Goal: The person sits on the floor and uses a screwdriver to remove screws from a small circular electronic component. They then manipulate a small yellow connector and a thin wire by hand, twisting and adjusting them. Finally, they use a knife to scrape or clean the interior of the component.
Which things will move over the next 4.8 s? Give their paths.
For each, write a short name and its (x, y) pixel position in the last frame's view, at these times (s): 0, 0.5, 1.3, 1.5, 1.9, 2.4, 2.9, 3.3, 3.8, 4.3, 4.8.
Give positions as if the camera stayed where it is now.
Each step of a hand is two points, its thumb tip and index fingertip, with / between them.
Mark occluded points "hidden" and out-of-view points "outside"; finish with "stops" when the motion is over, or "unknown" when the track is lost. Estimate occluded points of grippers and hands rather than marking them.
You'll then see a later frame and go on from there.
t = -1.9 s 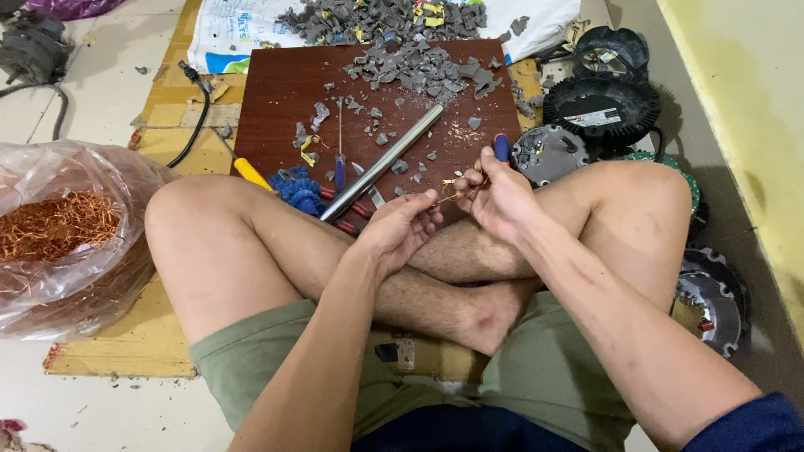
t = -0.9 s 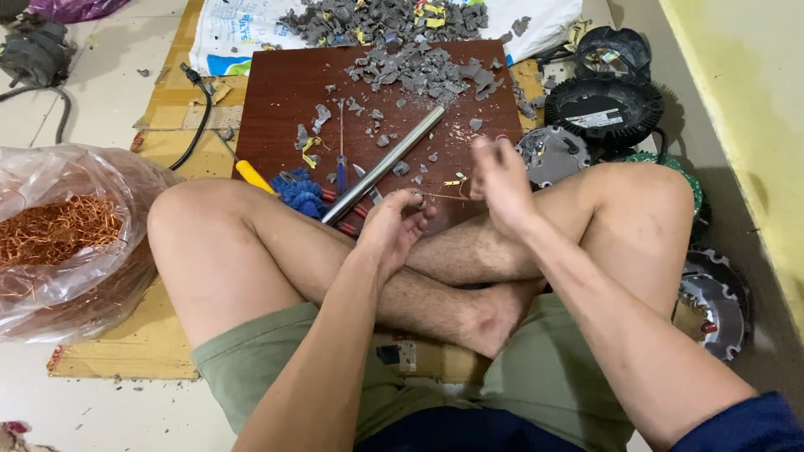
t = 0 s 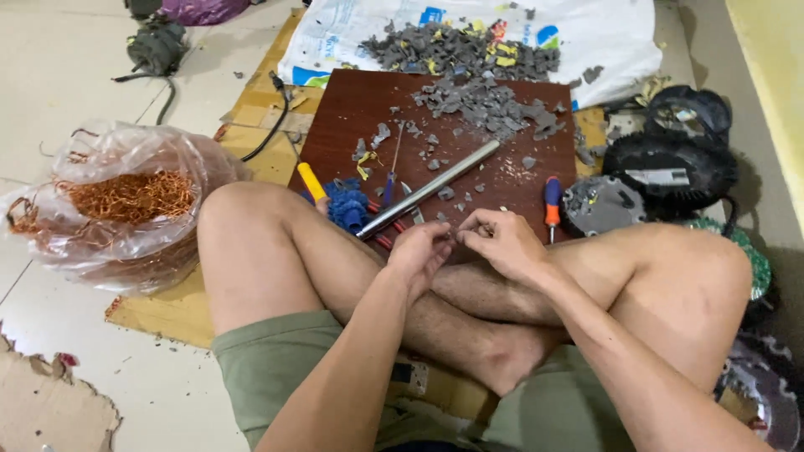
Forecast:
small dark coil core: (451, 234) (465, 242) (466, 239) (466, 239) (467, 238) (474, 244) (469, 243) (465, 242) stops
thin copper wire: (501, 232) (490, 233) hidden hidden hidden (500, 233) hidden hidden hidden hidden (502, 253)
left hand: (449, 220)/(445, 215) (471, 231)/(466, 231) (467, 233)/(462, 228) (462, 227)/(458, 234) (470, 225)/(467, 233) (473, 227)/(469, 234) (468, 230)/(460, 235) (468, 232)/(467, 237) (463, 226)/(461, 231) (488, 244)/(484, 241) (464, 229)/(459, 220)
right hand: (470, 210)/(468, 204) (492, 211)/(488, 209) (470, 250)/(475, 244) (471, 248)/(475, 247) (481, 227)/(490, 242) (516, 190)/(520, 214) (470, 248)/(472, 248) (472, 248)/(471, 239) (475, 245)/(475, 239) (494, 212)/(495, 215) (477, 225)/(478, 215)

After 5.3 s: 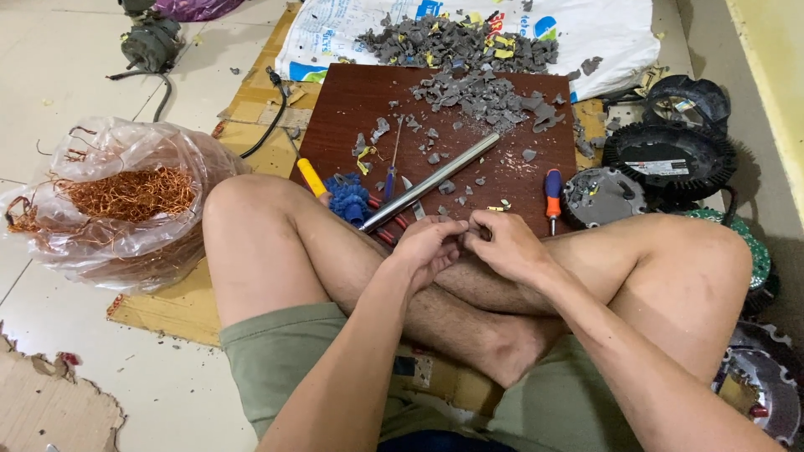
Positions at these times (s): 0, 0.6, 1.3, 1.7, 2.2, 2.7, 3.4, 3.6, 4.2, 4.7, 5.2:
small dark coil core: (464, 232) (471, 238) (481, 244) (467, 237) (449, 228) (432, 219) (462, 230) (460, 238) (442, 221) (458, 227) (472, 231)
thin copper wire: (492, 238) (488, 235) (490, 227) (484, 223) (494, 220) (491, 219) (486, 218) (494, 221) hidden hidden (506, 230)
left hand: (468, 224)/(454, 222) (474, 220)/(470, 228) (483, 235)/(483, 239) (453, 206)/(461, 215) (486, 248)/(487, 239) (424, 199)/(442, 206) (467, 221)/(466, 227) (473, 228)/(470, 227) (436, 211)/(444, 222) (462, 221)/(459, 225) (483, 244)/(484, 238)
right hand: (465, 243)/(474, 241) (477, 211)/(485, 225) (489, 198)/(493, 208) (493, 193)/(502, 206) (516, 175)/(528, 191) (450, 226)/(460, 213) (487, 194)/(491, 212) (485, 191)/(495, 207) (465, 219)/(466, 225) (483, 190)/(491, 212) (517, 170)/(526, 196)

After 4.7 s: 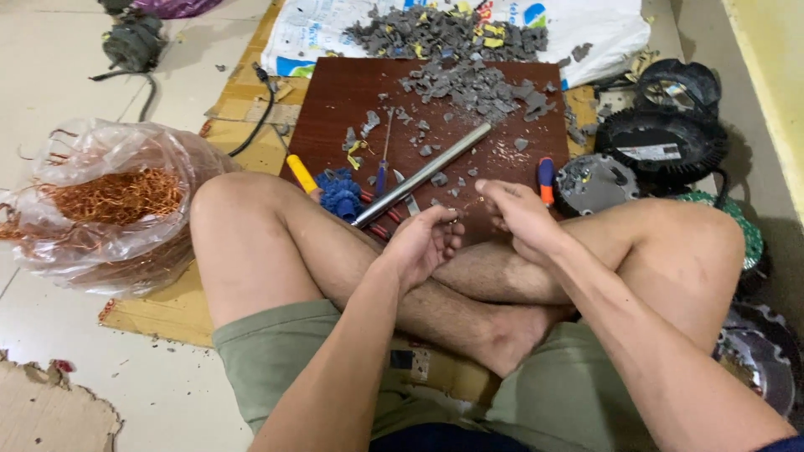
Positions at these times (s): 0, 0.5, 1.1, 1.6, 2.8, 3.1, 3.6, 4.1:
small dark coil core: (452, 220) (467, 224) (462, 215) (459, 207) hidden hidden hidden (467, 211)
thin copper wire: hidden (500, 222) hidden hidden hidden hidden (499, 200) hidden
left hand: (456, 214)/(454, 218) (478, 236)/(479, 231) (476, 218)/(478, 215) (460, 207)/(452, 202) (473, 234)/(467, 225) (438, 198)/(445, 209) (452, 206)/(453, 219) (466, 208)/(461, 212)
right hand: (477, 183)/(485, 204) (510, 162)/(520, 187) (503, 179)/(495, 174) (468, 214)/(465, 199) (478, 204)/(478, 212) (470, 207)/(476, 215) (507, 166)/(505, 185) (468, 213)/(465, 203)

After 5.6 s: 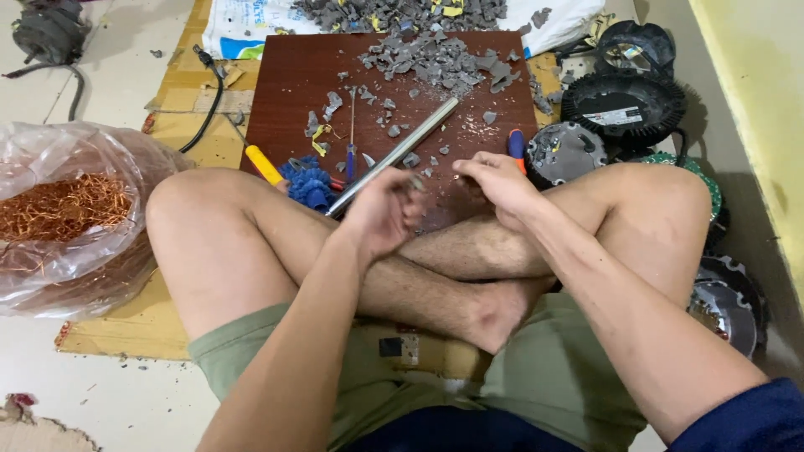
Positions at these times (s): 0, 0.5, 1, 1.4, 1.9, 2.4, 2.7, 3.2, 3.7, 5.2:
small dark coil core: (415, 183) (393, 177) (416, 185) (419, 190) (423, 196) (428, 199) (430, 201) (415, 190) (412, 185) hidden
thin copper wire: hidden hidden (468, 179) (464, 199) (459, 195) (455, 191) (452, 189) (460, 194) (469, 200) (468, 179)
left hand: (411, 170)/(415, 180) (388, 168)/(388, 179) (411, 175)/(417, 188) (437, 201)/(433, 199) (429, 202)/(431, 198) (412, 178)/(415, 189) (429, 193)/(430, 202) (411, 181)/(412, 191) (403, 175)/(410, 186) (450, 217)/(446, 210)
right hand: (453, 164)/(464, 177) (430, 202)/(434, 215) (456, 147)/(473, 158) (456, 152)/(485, 166) (439, 191)/(446, 205) (433, 201)/(444, 209) (453, 170)/(455, 175) (430, 198)/(432, 206) (451, 173)/(459, 184) (447, 185)/(457, 172)

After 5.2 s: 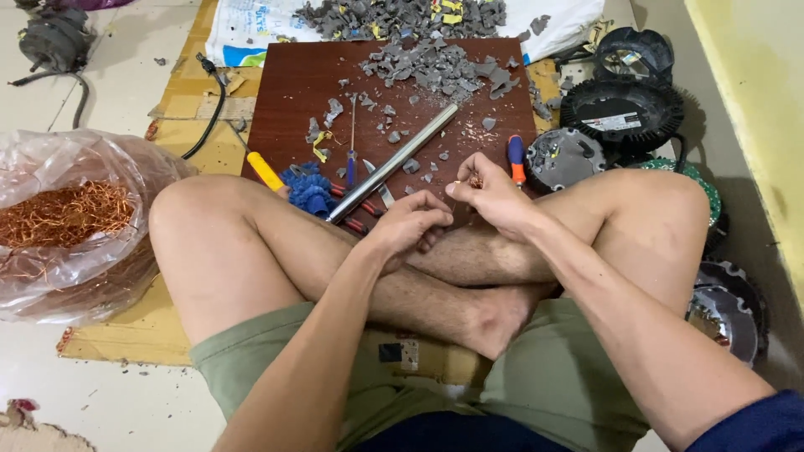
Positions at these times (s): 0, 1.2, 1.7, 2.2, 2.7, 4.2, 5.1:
small dark coil core: hidden hidden (396, 182) (427, 185) (416, 192) hidden hidden
thin copper wire: (471, 183) (472, 199) (473, 196) (473, 192) (482, 180) (441, 216) (457, 211)
left hand: (453, 221)/(449, 214) (445, 218)/(437, 218) (391, 169)/(394, 181) (414, 182)/(420, 175) (416, 170)/(416, 183) (449, 210)/(433, 201) (447, 207)/(444, 198)
right hand: (450, 189)/(461, 176) (463, 159)/(462, 150) (457, 166)/(463, 184) (481, 159)/(468, 159) (490, 164)/(477, 163) (462, 178)/(460, 186) (465, 183)/(463, 175)

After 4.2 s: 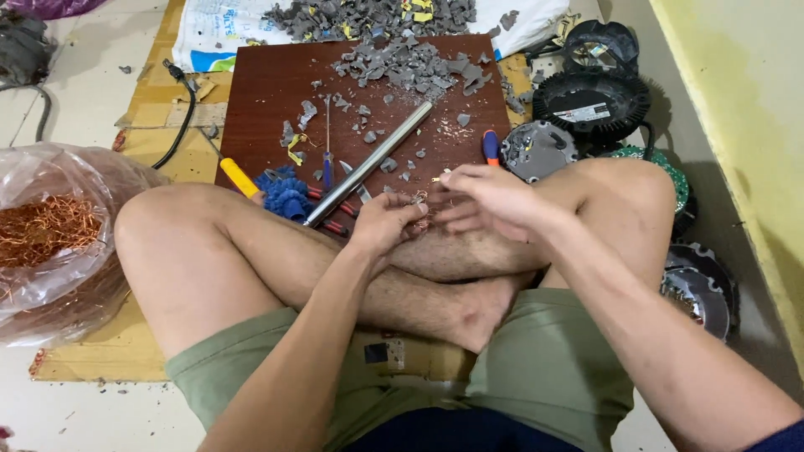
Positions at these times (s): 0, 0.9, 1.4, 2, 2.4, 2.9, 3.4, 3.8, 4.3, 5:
thin copper wire: (420, 216) (435, 210) (377, 187) (371, 190) hidden hidden hidden hidden hidden hidden
blue cloth: (283, 193) (283, 193) (283, 193) (283, 193) (283, 193) (283, 193) (283, 193) (283, 193) (283, 193) (298, 87)
left hand: (427, 209)/(412, 201) (425, 207)/(422, 198) (366, 179)/(355, 185) (359, 175)/(352, 178) outside (78, 164)/(42, 180) (35, 201)/outside (65, 223)/(51, 237) (11, 117)/(17, 130) (308, 115)/(296, 93)
right hand: (437, 177)/(436, 185) (442, 182)/(439, 174) (459, 175)/(479, 144) (595, 76)/(591, 81) (506, 127)/(502, 133) (539, 122)/(543, 126) (525, 123)/(550, 116) (494, 133)/(494, 135) (479, 152)/(477, 151) (427, 114)/(419, 145)

